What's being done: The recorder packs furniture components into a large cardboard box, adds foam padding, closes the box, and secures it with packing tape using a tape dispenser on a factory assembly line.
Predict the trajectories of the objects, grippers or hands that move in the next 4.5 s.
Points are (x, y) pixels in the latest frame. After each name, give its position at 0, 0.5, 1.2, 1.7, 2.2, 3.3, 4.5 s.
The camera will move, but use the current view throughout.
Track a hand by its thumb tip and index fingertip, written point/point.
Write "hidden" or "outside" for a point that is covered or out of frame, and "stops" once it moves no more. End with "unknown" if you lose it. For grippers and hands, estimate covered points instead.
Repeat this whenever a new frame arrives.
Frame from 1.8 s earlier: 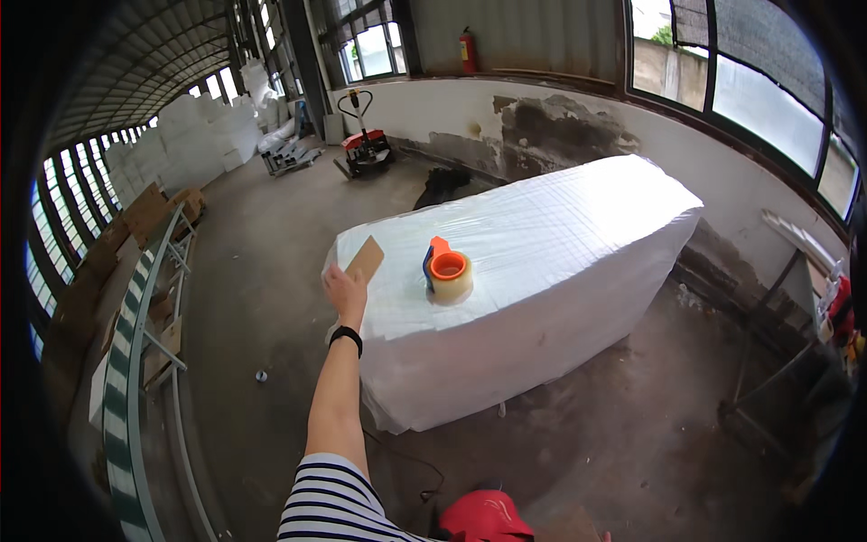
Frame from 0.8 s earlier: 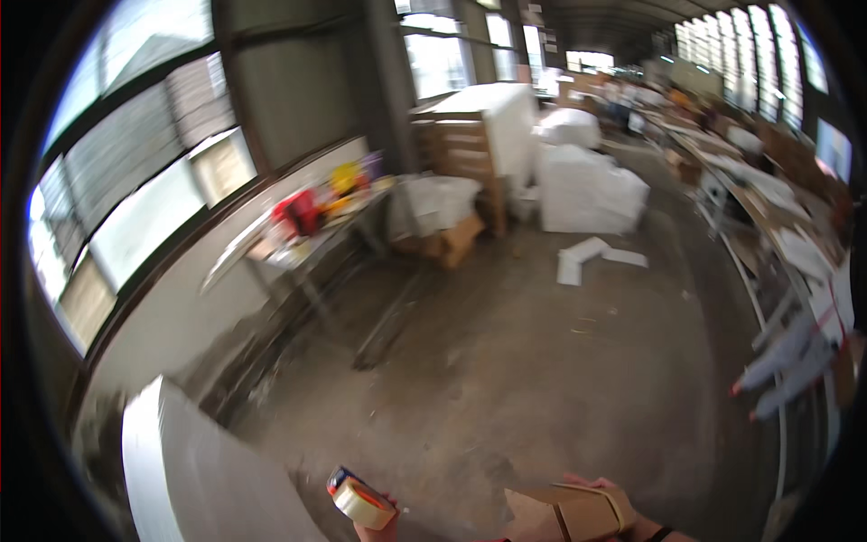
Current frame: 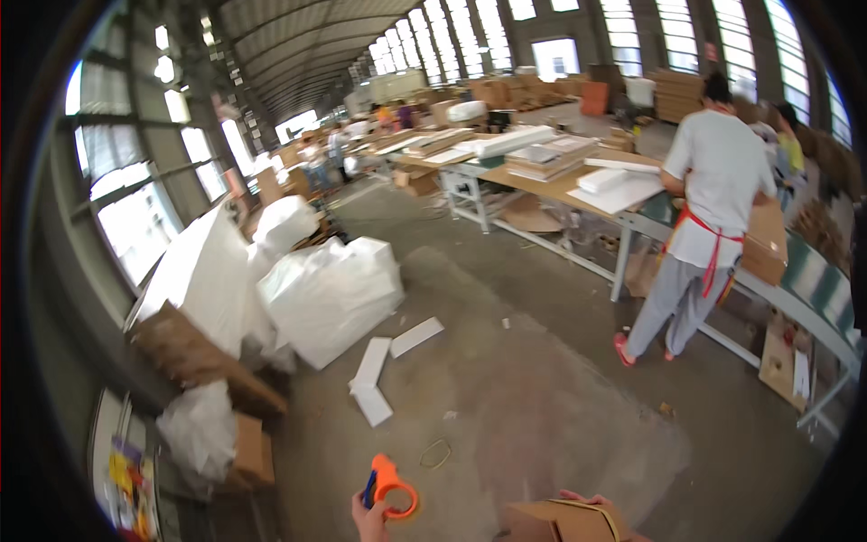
orange and blue tape dispenser: (389, 489) (439, 360) (435, 236) (398, 242) (383, 217) (361, 191) (408, 154)
stack of cardboard corner protectors: (555, 523) (527, 371) (469, 258) (447, 209) (429, 188) (394, 161) (414, 152)
yellow strapping band: (596, 511) (552, 367) (490, 256) (464, 205) (444, 183) (403, 157) (412, 153)
left hand: (384, 505)/(372, 492) (434, 366)/(427, 360) (429, 234)/(423, 229) (397, 239)/(391, 242) (383, 214)/(377, 215) (360, 188)/(358, 189) (407, 156)/(410, 152)
right hand: (582, 490)/(557, 485) (544, 355)/(531, 350) (484, 246)/(476, 249) (457, 203)/(450, 204) (439, 182)/(433, 184) (399, 158)/(398, 159) (417, 151)/(418, 151)

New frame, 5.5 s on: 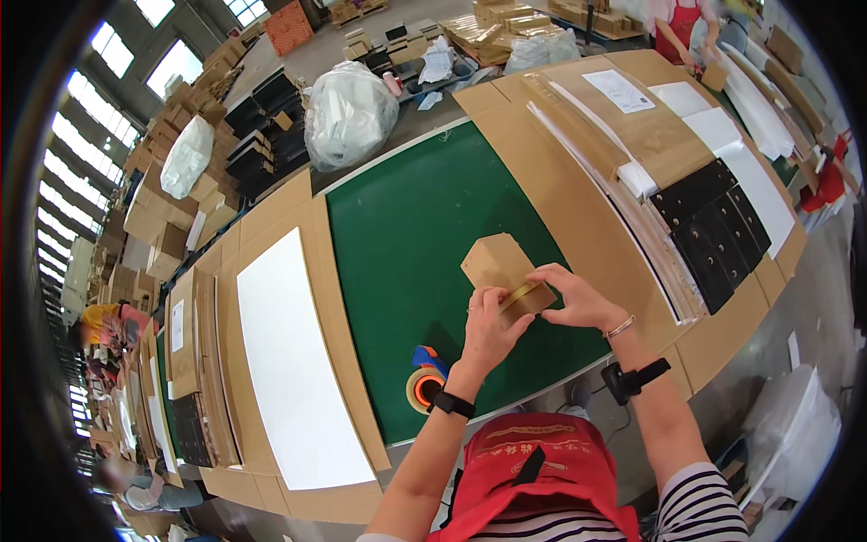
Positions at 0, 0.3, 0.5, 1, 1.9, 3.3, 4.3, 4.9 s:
stack of cardboard corner protectors: (505, 275) (503, 272) (503, 274) (501, 281) (493, 279) (499, 277) (494, 249) (490, 242)
yellow strapping band: (520, 293) (526, 294) (530, 301) (515, 305) (498, 309) (510, 313) (493, 246) (484, 221)
left hand: (529, 317)/(506, 292) (531, 318)/(514, 295) (531, 324)/(516, 304) (508, 333)/(485, 318) (478, 331)/(465, 311) (501, 331)/(492, 314) (493, 300)/(479, 289) (489, 285)/(478, 278)
right hand: (547, 308)/(532, 278) (541, 312)/(535, 288) (540, 317)/(535, 297) (541, 308)/(535, 278) (521, 320)/(526, 292) (529, 324)/(528, 304) (519, 293)/(526, 276) (511, 276)/(520, 267)

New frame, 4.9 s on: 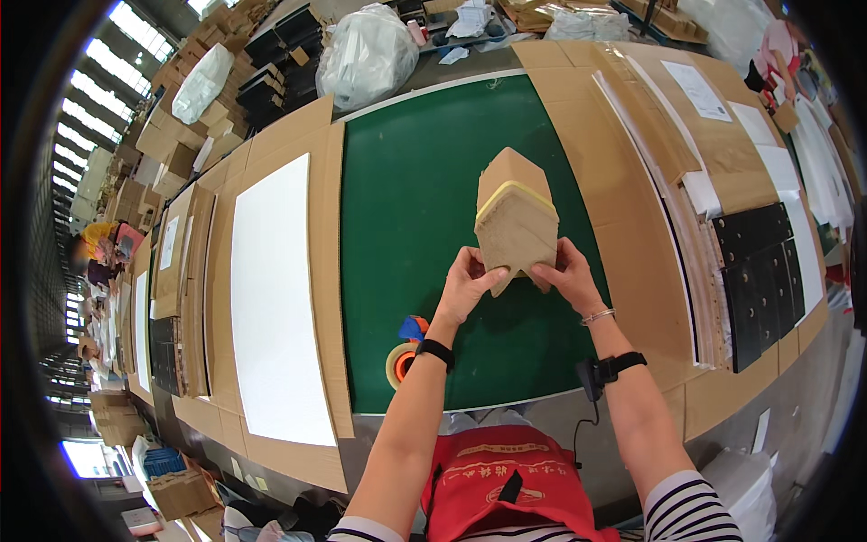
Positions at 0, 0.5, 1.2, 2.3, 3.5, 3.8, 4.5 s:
stack of cardboard corner protectors: (516, 217) (518, 228) (511, 256) (512, 259) (509, 268) (509, 268) (504, 285)
yellow strapping band: (515, 190) (515, 195) (499, 209) (514, 331) (659, 332) (639, 522) (616, 531)
left hand: (503, 269)/(492, 256) (506, 281)/(492, 274) (498, 310)/(493, 310) (496, 324)/(491, 316) (391, 248)/(395, 247) (351, 226)/(357, 227) (501, 222)/(509, 235)
right hand: (532, 265)/(545, 254) (535, 275)/(550, 268) (546, 288)/(553, 294) (550, 298)/(549, 307) (653, 372)/(653, 374) outside (514, 304)/(505, 305)

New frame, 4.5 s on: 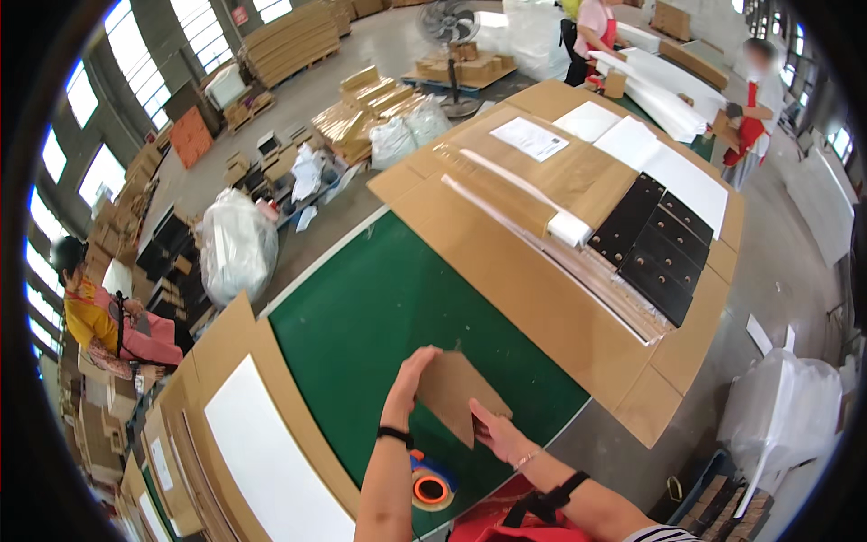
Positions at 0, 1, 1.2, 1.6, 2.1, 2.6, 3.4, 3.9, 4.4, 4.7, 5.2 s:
stack of cardboard corner protectors: (458, 393) (413, 341) stops
left hand: (429, 350)/(440, 354) (428, 367)/(411, 329) (422, 361)/(407, 323) (512, 427)/(506, 398) (649, 434)/(648, 408) (691, 359)/(689, 342) (711, 243)/(705, 233) (721, 196)/(712, 194) (708, 138)/(698, 133) (666, 140)/(655, 144) (691, 129)/(682, 136)
right hand: (473, 402)/(469, 405) (584, 434)/(575, 416) outside unknown

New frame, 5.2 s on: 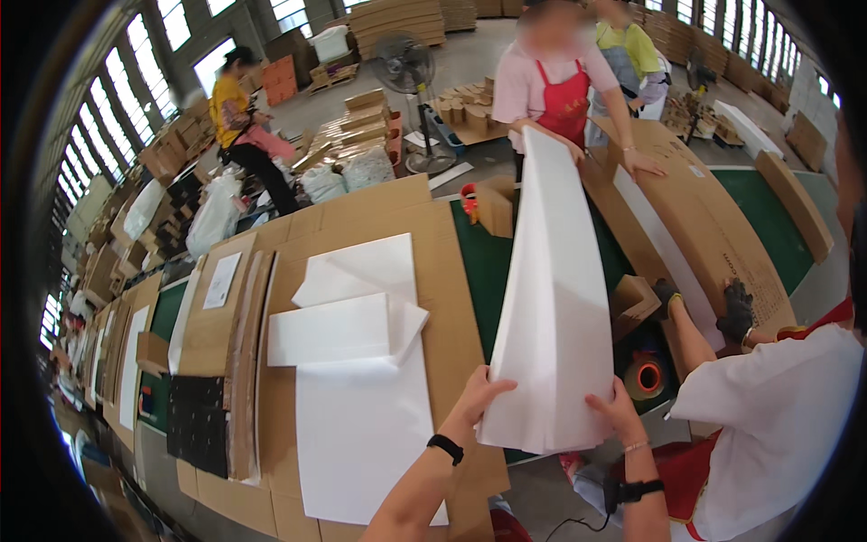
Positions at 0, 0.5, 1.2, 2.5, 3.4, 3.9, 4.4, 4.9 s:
stack of long white foam strips: (553, 298) (392, 364) (169, 461) (118, 382) (137, 367) stops
long white foam strip: hidden hidden hidden (109, 368) (124, 397) (125, 383) (174, 372) (200, 367)
long white foam strip: hidden hidden hidden hidden hidden (213, 489) (338, 496) (316, 470)
left hand: (516, 383)/(504, 377) (366, 530)/(350, 496) outside (103, 406)/(110, 403) (158, 502)/(163, 501) (147, 480)/(153, 479) (181, 444)/(185, 448) (201, 418)/(206, 417)
right hand: (584, 400)/(601, 374) outside/(493, 505) outside/(225, 523) (113, 390)/(119, 386) (178, 517)/(179, 502) outside outside outside

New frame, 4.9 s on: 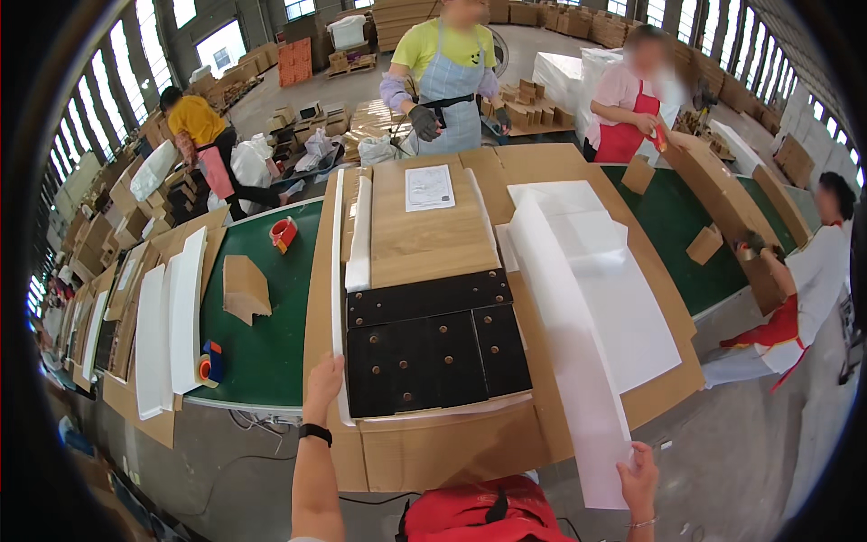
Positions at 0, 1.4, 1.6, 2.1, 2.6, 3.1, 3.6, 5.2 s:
long white foam strip: (576, 339) (570, 314) (565, 312) (512, 265) (506, 263) stops
short white foam strip: (535, 255) (535, 255) (535, 255) (535, 255) (535, 255) (432, 215) (405, 219) (431, 416)
left hand: (339, 356)/(336, 359) (329, 396)/(323, 385) (326, 403)/(323, 394) (354, 398)/(356, 390) (512, 377)/(512, 353) (425, 272)/(423, 291) (396, 261)/(386, 248) (360, 433)/(325, 416)
right hand: (621, 466)/(634, 445) (618, 425)/(628, 402) (610, 430)/(621, 406) (535, 339)/(545, 324) (565, 312)/(564, 311) (608, 319)/(605, 317) (618, 373)/(615, 367) (507, 408)/(505, 366)

